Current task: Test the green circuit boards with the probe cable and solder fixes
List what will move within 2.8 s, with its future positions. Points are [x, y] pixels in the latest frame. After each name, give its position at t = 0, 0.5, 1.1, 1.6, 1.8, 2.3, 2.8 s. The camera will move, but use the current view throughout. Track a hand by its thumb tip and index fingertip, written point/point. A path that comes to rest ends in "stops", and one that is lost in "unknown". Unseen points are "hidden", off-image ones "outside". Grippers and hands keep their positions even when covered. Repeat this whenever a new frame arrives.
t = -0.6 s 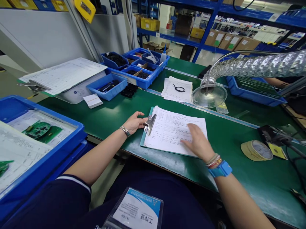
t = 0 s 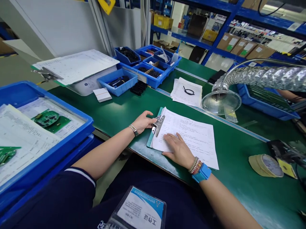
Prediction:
right hand: [163, 153]/[163, 137] [169, 109]/[167, 107] [165, 113]/[165, 108] [152, 153]/[150, 141] [151, 150]/[150, 143] [150, 150]/[150, 147] [155, 144]/[154, 134]

